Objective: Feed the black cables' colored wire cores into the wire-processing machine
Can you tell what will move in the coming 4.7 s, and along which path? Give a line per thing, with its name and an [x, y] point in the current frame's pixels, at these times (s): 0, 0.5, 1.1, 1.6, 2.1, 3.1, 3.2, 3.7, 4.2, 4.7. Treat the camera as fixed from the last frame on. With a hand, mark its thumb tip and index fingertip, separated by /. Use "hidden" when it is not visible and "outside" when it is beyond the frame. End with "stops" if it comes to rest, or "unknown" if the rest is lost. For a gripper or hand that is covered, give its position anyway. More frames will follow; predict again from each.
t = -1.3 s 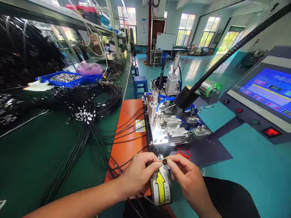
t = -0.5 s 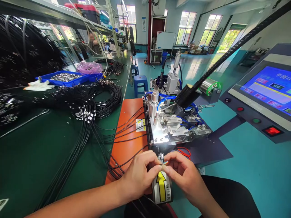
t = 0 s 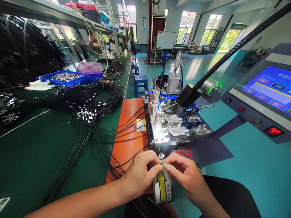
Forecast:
left hand: [161, 166]/[159, 171] [162, 167]/[161, 172] [159, 170]/[156, 178] [160, 164]/[164, 168] [159, 165]/[161, 170] [159, 167]/[160, 170] [157, 165]/[159, 169] [159, 169]/[161, 172] [162, 169]/[161, 173] [159, 162]/[162, 164]
right hand: [165, 165]/[163, 168] [165, 164]/[162, 168] [164, 168]/[163, 176] [169, 160]/[168, 165] [167, 162]/[168, 167] [166, 160]/[166, 167] [164, 159]/[165, 166] [166, 160]/[168, 167] [164, 158]/[164, 165] [174, 151]/[171, 155]

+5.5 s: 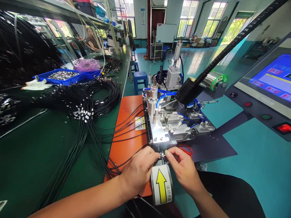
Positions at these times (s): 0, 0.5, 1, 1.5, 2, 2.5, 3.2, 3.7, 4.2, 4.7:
right hand: [167, 152]/[166, 159] [166, 151]/[165, 158] [166, 151]/[165, 158] [166, 152]/[164, 158] [165, 158]/[163, 163] [167, 156]/[166, 162] [167, 151]/[163, 155] stops

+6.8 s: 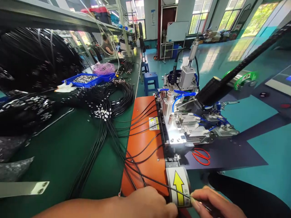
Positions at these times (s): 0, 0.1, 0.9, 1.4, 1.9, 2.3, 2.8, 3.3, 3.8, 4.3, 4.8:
black cable with colored wire cores: hidden [163, 187] [136, 164] [182, 160] [182, 163] [180, 157] [180, 158] [182, 161] stops

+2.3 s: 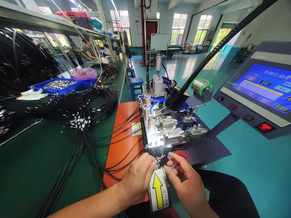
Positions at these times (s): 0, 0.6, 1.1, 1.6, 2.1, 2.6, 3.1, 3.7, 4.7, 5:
black cable with colored wire cores: [159, 160] [159, 160] [161, 163] [161, 164] [162, 165] [160, 164] [161, 167] [159, 165] stops
left hand: [154, 162]/[155, 172] [153, 163]/[155, 172] [158, 170]/[160, 171] [158, 169]/[159, 173] [158, 171]/[158, 176] [157, 171]/[158, 175] [158, 173]/[159, 177] [158, 171]/[157, 177] [158, 171]/[157, 177] [158, 170]/[158, 174]
right hand: [168, 167]/[169, 156] [168, 171]/[165, 159] [166, 166]/[167, 171] [166, 166]/[166, 172] [167, 168]/[164, 172] [163, 169]/[161, 172] [164, 167]/[164, 173] [162, 164]/[164, 172] [164, 158]/[166, 166] [164, 157]/[167, 167]

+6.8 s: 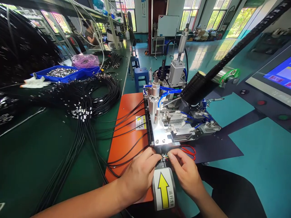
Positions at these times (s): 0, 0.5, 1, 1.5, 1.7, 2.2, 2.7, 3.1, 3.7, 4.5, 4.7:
right hand: [170, 154]/[167, 159] [170, 154]/[168, 159] [169, 154]/[168, 160] [173, 157]/[169, 155] [172, 158]/[168, 156] [173, 158]/[170, 155] [171, 160]/[168, 156] [173, 165]/[168, 158] [173, 158]/[171, 159] [173, 161]/[170, 160] [172, 161]/[168, 159]

